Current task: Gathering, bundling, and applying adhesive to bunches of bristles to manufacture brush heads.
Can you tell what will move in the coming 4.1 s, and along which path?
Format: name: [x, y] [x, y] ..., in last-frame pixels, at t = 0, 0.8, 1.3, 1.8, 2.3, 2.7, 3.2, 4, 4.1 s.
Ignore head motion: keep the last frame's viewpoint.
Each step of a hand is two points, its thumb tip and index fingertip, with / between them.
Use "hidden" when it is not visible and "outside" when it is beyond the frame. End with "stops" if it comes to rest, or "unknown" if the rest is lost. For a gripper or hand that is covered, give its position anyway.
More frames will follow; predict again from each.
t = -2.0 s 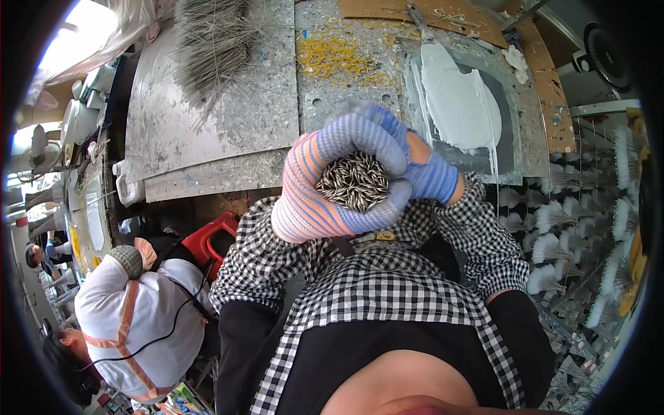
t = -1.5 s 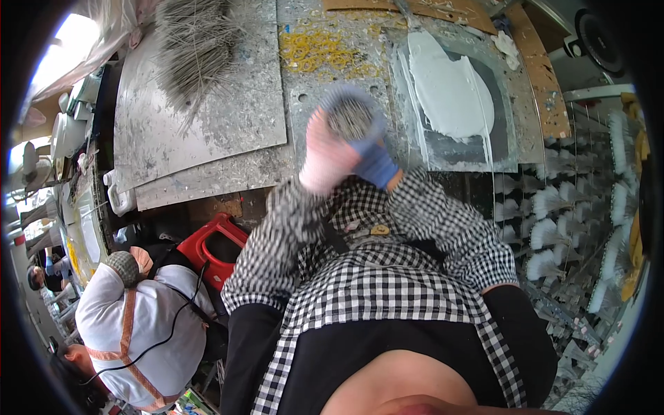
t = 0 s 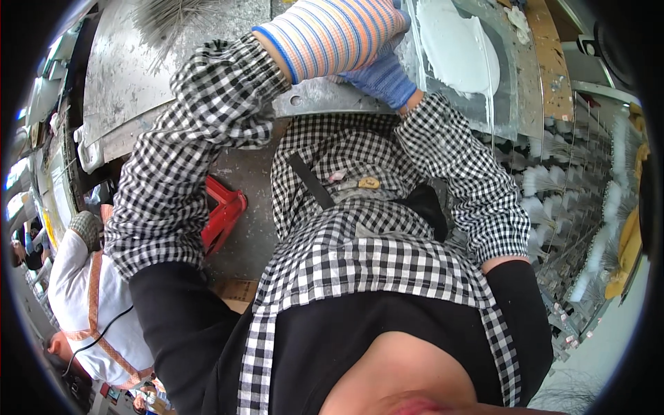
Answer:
bundle of gray bristles: hidden hidden hidden hidden hidden hidden [450, 57] [207, 37] [200, 34]
left hand: [382, 43]/[388, 28] [409, 40]/[427, 36] [513, 62]/[516, 56] [511, 61]/[515, 58] [512, 62]/[517, 60] [504, 74]/[519, 65] [450, 59]/[461, 22] [265, 29]/[257, 19] [258, 23]/[250, 15]
right hand: [321, 71]/[337, 23] [321, 67]/[325, 42] [443, 57]/[454, 30] [438, 48]/[456, 23] [440, 51]/[455, 27] [453, 69]/[472, 47] [382, 59]/[388, 16] outside outside

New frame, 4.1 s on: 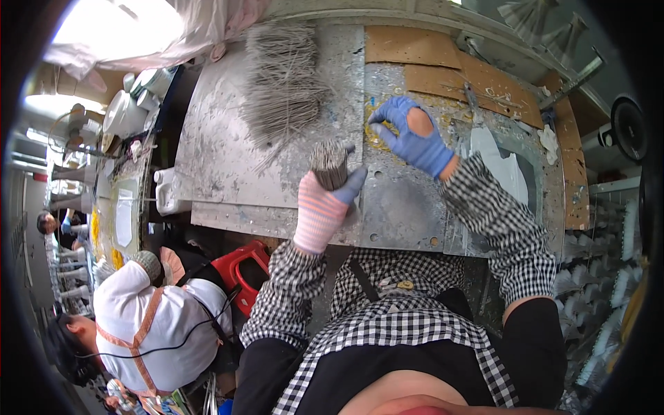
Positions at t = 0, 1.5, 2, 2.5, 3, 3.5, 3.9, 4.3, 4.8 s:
bundle of gray bristles: [330, 167] [437, 191] [405, 208] [288, 259] [274, 275] [276, 285] [282, 285] [283, 284] [278, 283]
yellow rubber band: hidden hidden hidden [250, 253] [248, 279] hidden hidden hidden [255, 283]
left hand: [370, 176]/[363, 164] [428, 210]/[421, 196] [414, 227]/[409, 195] [273, 252]/[298, 243] [255, 269]/[274, 260] [263, 281]/[274, 275] [271, 279]/[281, 276] [268, 281]/[279, 276] [255, 281]/[269, 272]
right hand: [384, 125]/[384, 118] [413, 129]/[400, 134] [378, 205]/[372, 194] [304, 298]/[291, 283] [223, 364]/[199, 350] [323, 256]/[316, 250] [355, 238]/[352, 234] [359, 234]/[359, 229] [360, 234]/[359, 230]

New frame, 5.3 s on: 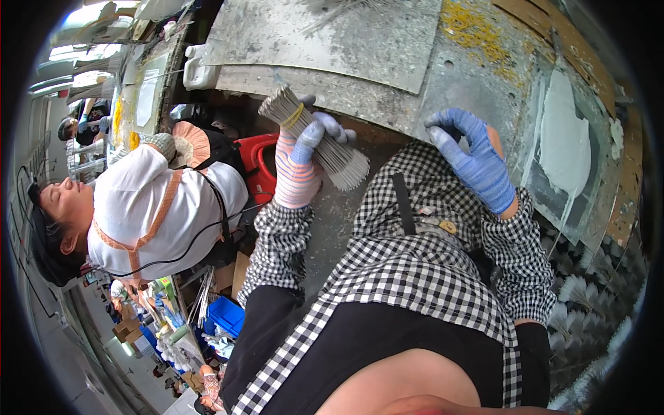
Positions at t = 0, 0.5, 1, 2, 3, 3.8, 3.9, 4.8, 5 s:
bundle of gray bristles: [314, 138] [344, 122] [374, 103] [560, 155] hidden hidden hidden hidden [565, 163]
yellow rubber band: [293, 116] [323, 93] [361, 73] hidden hidden hidden hidden hidden hidden
left hand: [315, 125]/[311, 96] [349, 106]/[348, 82] [387, 93]/[386, 68] [617, 190]/[626, 178] [587, 173]/[593, 162] [583, 169]/[588, 158] [582, 169]/[586, 158] [594, 179]/[600, 168] [594, 150]/[582, 137]
right hand: [437, 134]/[435, 123] [410, 161]/[406, 148] [421, 151]/[420, 135] [547, 140]/[555, 121] [539, 138]/[554, 122] [534, 138]/[557, 119] [530, 134]/[553, 116] [538, 142]/[559, 131] [549, 140]/[557, 133]

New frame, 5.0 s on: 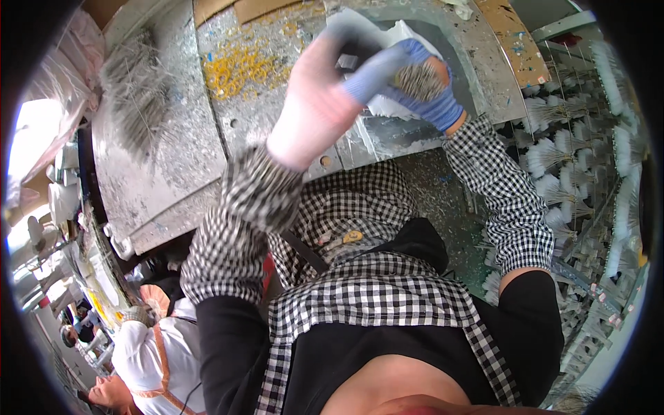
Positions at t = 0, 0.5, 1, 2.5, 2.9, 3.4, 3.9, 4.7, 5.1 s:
bundle of gray bristles: [417, 82] [278, 110] [311, 168] [349, 189] [301, 200] [207, 188] [275, 187] [275, 180] [261, 166]
yellow rubber band: hidden hidden hidden hidden [283, 251] [169, 198] [242, 159] [241, 149] [222, 136]
left hand: [400, 58]/[387, 51] [313, 149]/[313, 127] [333, 194]/[331, 161] [358, 232]/[355, 203] [330, 239]/[257, 184] [211, 181]/[211, 150] [265, 169]/[277, 152] [273, 171]/[282, 149] [264, 161]/[269, 136]
right hand: [380, 79]/[384, 62] [351, 180]/[318, 187] [328, 193]/[326, 139] [330, 221]/[321, 197] [317, 168]/[267, 155] [319, 292]/[290, 257] [279, 178]/[291, 161] [286, 184]/[296, 169] [294, 187]/[295, 163]

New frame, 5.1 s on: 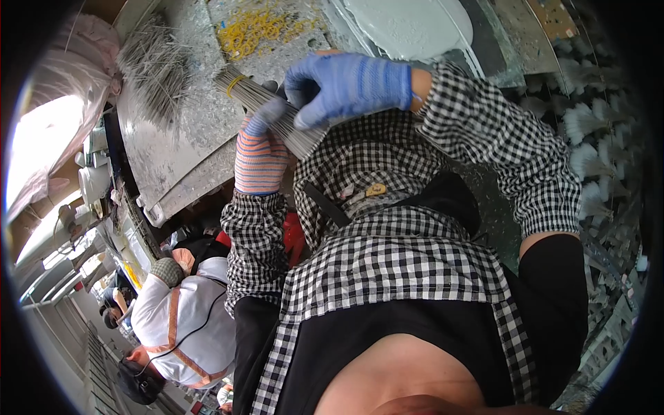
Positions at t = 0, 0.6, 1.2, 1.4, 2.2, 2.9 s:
bundle of gray bristles: [272, 109] [222, 83] [161, 56] [125, 58] [65, 73] hidden
left hand: [273, 103]/[281, 85] [261, 37]/[265, 11] [169, 36]/[176, 15] [162, 13]/[150, 10] [55, 65]/[53, 70] unknown
right hand: [301, 124]/[305, 105] [200, 51]/[208, 28] [116, 56]/[111, 31] [102, 41]/[111, 22] unknown

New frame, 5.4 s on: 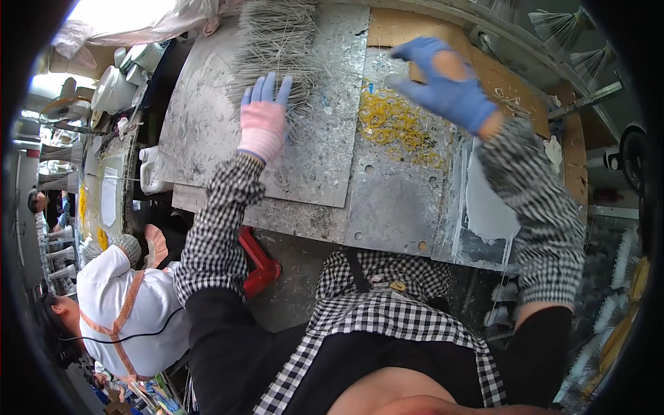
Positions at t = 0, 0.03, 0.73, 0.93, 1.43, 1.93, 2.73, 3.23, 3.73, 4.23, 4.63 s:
bunch of loose gray bristles: hidden hidden hidden hidden [261, 140] [257, 165] [264, 156] [262, 180] [216, 137] [377, 144] [385, 172]
left hand: [281, 123]/[285, 81] [280, 119]/[285, 75] [257, 133]/[257, 100] [259, 112]/[268, 94] [248, 147]/[259, 118] [258, 161]/[277, 144] [264, 145]/[277, 134] [265, 170]/[271, 163] [237, 152]/[234, 144] [396, 185]/[388, 137] [407, 190]/[403, 146]
right hand: [392, 80]/[397, 50] [375, 82]/[384, 49] [322, 71]/[314, 59] [331, 58]/[321, 46] [279, 100]/[280, 92] [270, 97]/[263, 90] [286, 121]/[276, 109] [273, 110]/[270, 97] [292, 100]/[283, 83] [340, 165]/[363, 95] [383, 160]/[381, 112]

